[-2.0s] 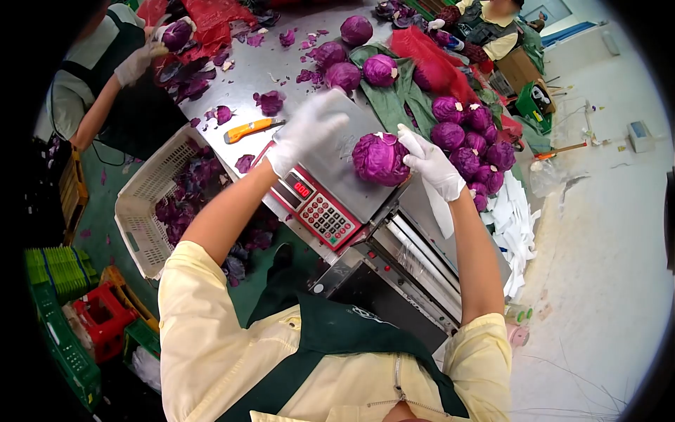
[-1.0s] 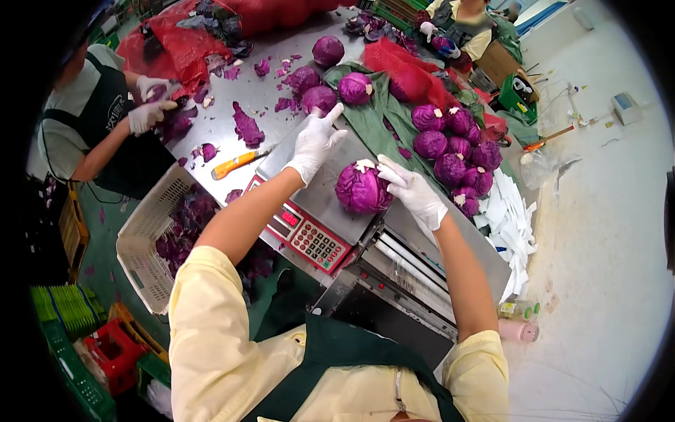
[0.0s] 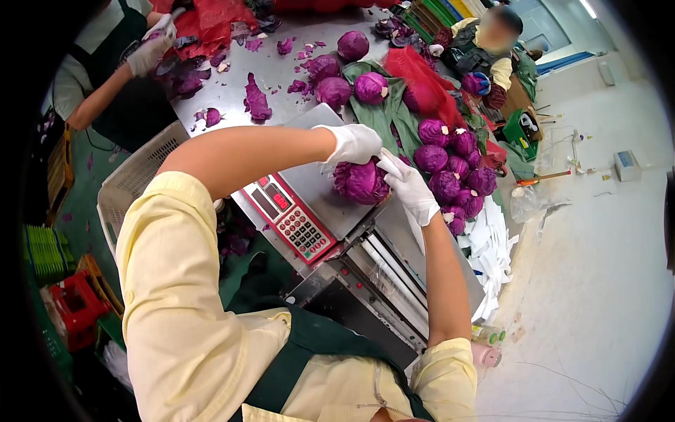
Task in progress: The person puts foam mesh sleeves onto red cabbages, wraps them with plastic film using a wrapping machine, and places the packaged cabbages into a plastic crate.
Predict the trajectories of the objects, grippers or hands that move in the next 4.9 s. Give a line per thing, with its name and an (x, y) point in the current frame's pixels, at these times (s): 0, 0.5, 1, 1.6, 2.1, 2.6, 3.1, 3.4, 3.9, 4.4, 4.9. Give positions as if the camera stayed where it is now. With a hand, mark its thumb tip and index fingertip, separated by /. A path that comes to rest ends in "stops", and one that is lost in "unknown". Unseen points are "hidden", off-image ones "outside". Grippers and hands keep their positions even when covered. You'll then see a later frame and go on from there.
red cabbage: (362, 179) (365, 190) (365, 190) (346, 164) (324, 142) (324, 139) (324, 139) (324, 139) (324, 139) (305, 193) (299, 264)
white foam mesh sleeve: (412, 224) (395, 317) (415, 325) (380, 227) (361, 211) (363, 306) (319, 347) (373, 190) (334, 118) (314, 178) (297, 274)
left hand: (361, 158)/(366, 156) (393, 246)/(397, 240) (350, 201)/(321, 165) (346, 174)/(329, 136) (323, 161)/(306, 115) (353, 241)/(356, 231) (356, 261)/(352, 252) (330, 229)/(336, 231) (297, 101)/(287, 104) (290, 141)/(314, 158) (298, 203)/(319, 211)
right hand: (386, 178)/(382, 152) (384, 257)/(370, 263) (423, 293)/(411, 277) (372, 159)/(370, 153) (372, 158)/(372, 154) (358, 243)/(356, 243) (366, 270)/(365, 246) (374, 229)/(368, 220) (371, 124)/(370, 131) (356, 168)/(345, 166) (366, 261)/(343, 254)

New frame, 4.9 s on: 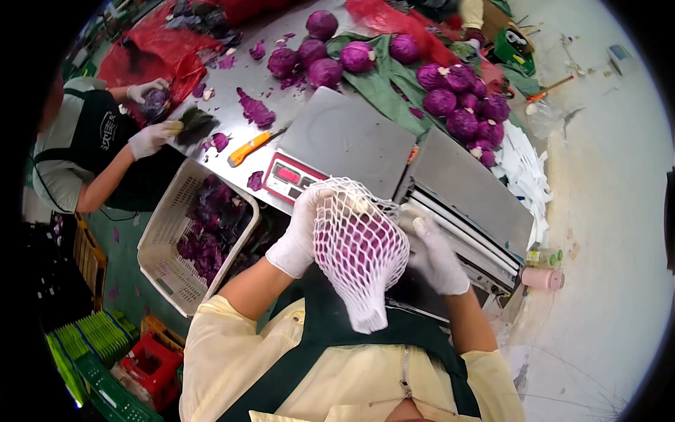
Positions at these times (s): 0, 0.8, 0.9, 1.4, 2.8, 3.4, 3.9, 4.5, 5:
red cabbage: (360, 241) (511, 212) (508, 213) (507, 218) (517, 221) (466, 305) (444, 328) (426, 347) (460, 355)
white foam mesh sleeve: (361, 251) (506, 215) (503, 217) (501, 223) (514, 220) (465, 305) (443, 328) (425, 347) (458, 354)
clear plastic film: hidden hidden hidden hidden (514, 225) (468, 303) (441, 329) (425, 344) (458, 354)
left hand: (339, 186)/(361, 187) (515, 196)/(505, 178) (508, 200)/(499, 182) (516, 194)/(509, 191) (519, 212)/(515, 197) (453, 309)/(449, 300) (398, 299)/(400, 310) (433, 320)/(438, 334) (464, 332)/(455, 338)
right hand: (419, 217)/(396, 218) (529, 202)/(525, 190) (525, 203)/(522, 190) (521, 200)/(508, 194) (515, 241)/(520, 213) (480, 317)/(465, 314) (475, 330)/(467, 337) (474, 328)/(466, 316) (465, 364)/(478, 348)

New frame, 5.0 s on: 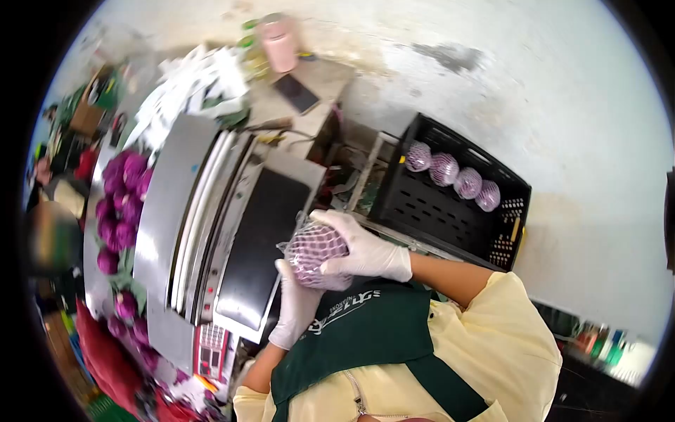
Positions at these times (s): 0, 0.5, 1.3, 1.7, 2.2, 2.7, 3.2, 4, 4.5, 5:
red cabbage: (320, 255) (418, 187) hidden hidden hidden hidden hidden hidden hidden hidden
white foam mesh sleeve: (320, 255) (418, 187) hidden hidden hidden hidden hidden hidden hidden hidden
red cabbage: (123, 234) (123, 234) (123, 234) (129, 228) (120, 295) (151, 335) (157, 335) stops
white foam mesh sleeve: hidden hidden hidden hidden hidden hidden hidden (128, 223) (203, 254) (158, 311)
clear plastic film: (320, 255) (418, 187) hidden hidden hidden hidden hidden hidden hidden hidden
left hand: (279, 258)/(310, 241) (399, 204)/(399, 205) (118, 257)/(116, 262) (130, 224)/(118, 240) (118, 296)/(114, 302) (163, 332)/(137, 342) (175, 350)/(155, 361) (128, 304)/(119, 305) (158, 301)/(161, 296) (171, 332)/(171, 321)
right hand: (328, 257)/(318, 215) (432, 177)/(428, 188) (299, 151)/(304, 145) (300, 149)/(306, 156) (298, 151)/(307, 161) (254, 107)/(253, 105) (171, 97)/(166, 100) (119, 216)/(116, 214) (162, 282)/(158, 283) (146, 288)/(145, 288)

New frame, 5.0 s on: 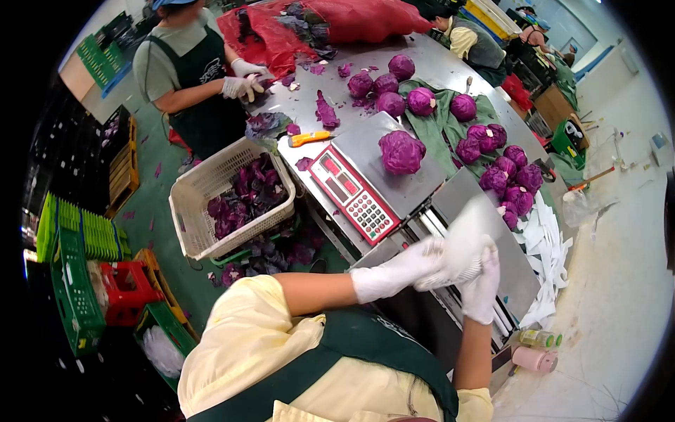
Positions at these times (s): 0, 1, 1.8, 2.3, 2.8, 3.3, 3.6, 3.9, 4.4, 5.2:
red cabbage: (402, 152) (390, 169) (432, 312) (497, 309) (515, 265) (502, 261) (504, 260) (504, 260) (504, 260) (499, 295)
white foam mesh sleeve: (464, 245) (389, 174) (432, 307) (496, 305) (516, 265) (502, 265) (505, 264) (505, 264) (505, 264) (498, 295)
clear plastic film: hidden hidden hidden hidden hidden hidden hidden (470, 292) (494, 291) (501, 294)
left hand: (445, 253)/(448, 252) (360, 141)/(387, 159) (427, 248)/(447, 260) (480, 295)/(482, 304) (491, 211)/(490, 199) (517, 240)/(514, 244) (515, 238)/(518, 226) (444, 228)/(464, 227) (470, 248)/(467, 252) (513, 271)/(496, 291)
right hand: (486, 250)/(482, 238) (431, 160)/(419, 155) (464, 304)/(464, 291) (470, 324)/(487, 294) (536, 275)/(532, 261) (529, 265)/(523, 257) (527, 272)/(526, 266) (514, 331)/(518, 314) (522, 329)/(521, 331) (505, 324)/(506, 290)

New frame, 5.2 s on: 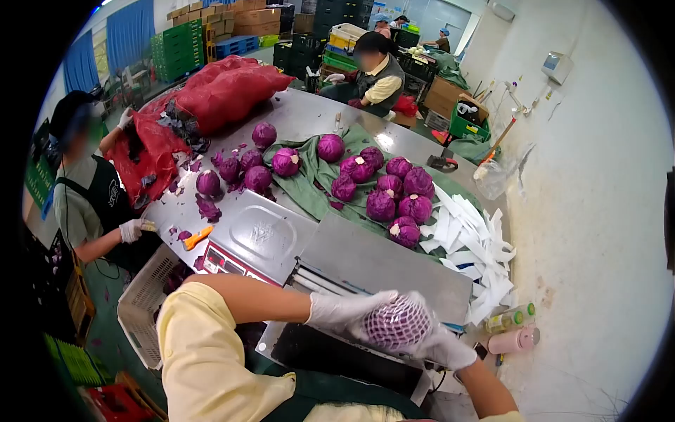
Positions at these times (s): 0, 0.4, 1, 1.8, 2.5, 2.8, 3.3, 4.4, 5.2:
red cabbage: (397, 322) (362, 377) (363, 378) (344, 404) (264, 403) outside outside hidden hidden
white foam mesh sleeve: (397, 322) (362, 377) (363, 378) (345, 404) (264, 403) outside outside hidden hidden
red cabbage: (209, 184) (209, 184) (209, 184) (209, 184) (209, 184) hidden hidden (207, 181) (270, 220)
clear plastic film: (399, 320) (365, 365) (363, 380) (344, 405) (264, 403) outside outside hidden hidden
left hand: (395, 295)/(395, 318) (360, 367)/(362, 380) (320, 360)/(318, 370) (336, 399)/(348, 398) (251, 359)/(287, 384) outside outside (217, 186)/(203, 170) (267, 235)/(274, 202)
right hand: (416, 347)/(408, 311) (381, 397)/(373, 380) (405, 398)/(398, 400) (355, 389)/(351, 388) (305, 404)/(303, 392) outside outside (430, 396)/(430, 394) (431, 400)/(431, 399)

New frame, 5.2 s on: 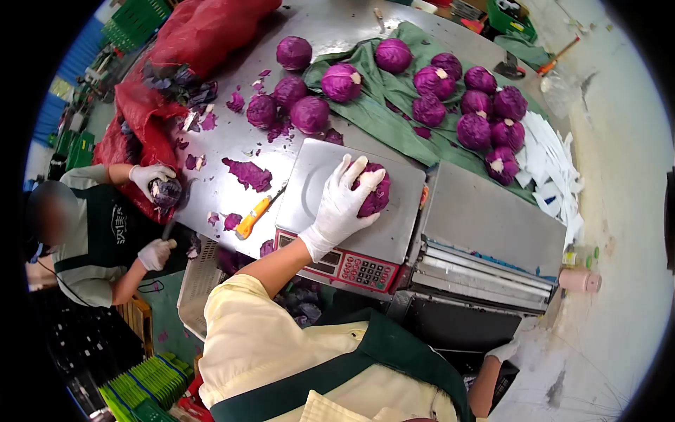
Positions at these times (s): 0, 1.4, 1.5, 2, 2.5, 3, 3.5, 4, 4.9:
small red cabbage: (262, 110) (262, 110) (262, 110) (256, 108) (297, 183) (311, 217) stops
white foam mesh sleeve: hidden hidden hidden hidden hidden hidden hidden (567, 234) (484, 368)
left hand: (372, 213)/(382, 171) (268, 125)/(239, 99) (273, 120)/(245, 90) (268, 110)/(245, 97) (290, 199)/(315, 181) (327, 236)/(297, 195) (316, 225)/(282, 203) (327, 289)/(312, 275) (477, 308)/(477, 304)
right hand: (518, 339)/(515, 334) (520, 337)/(515, 335) (519, 338)/(515, 336) (516, 340)/(513, 338) (516, 336)/(512, 332) (513, 336)/(511, 335) (573, 284)/(574, 279) (575, 237)/(576, 232) (484, 322)/(483, 290)

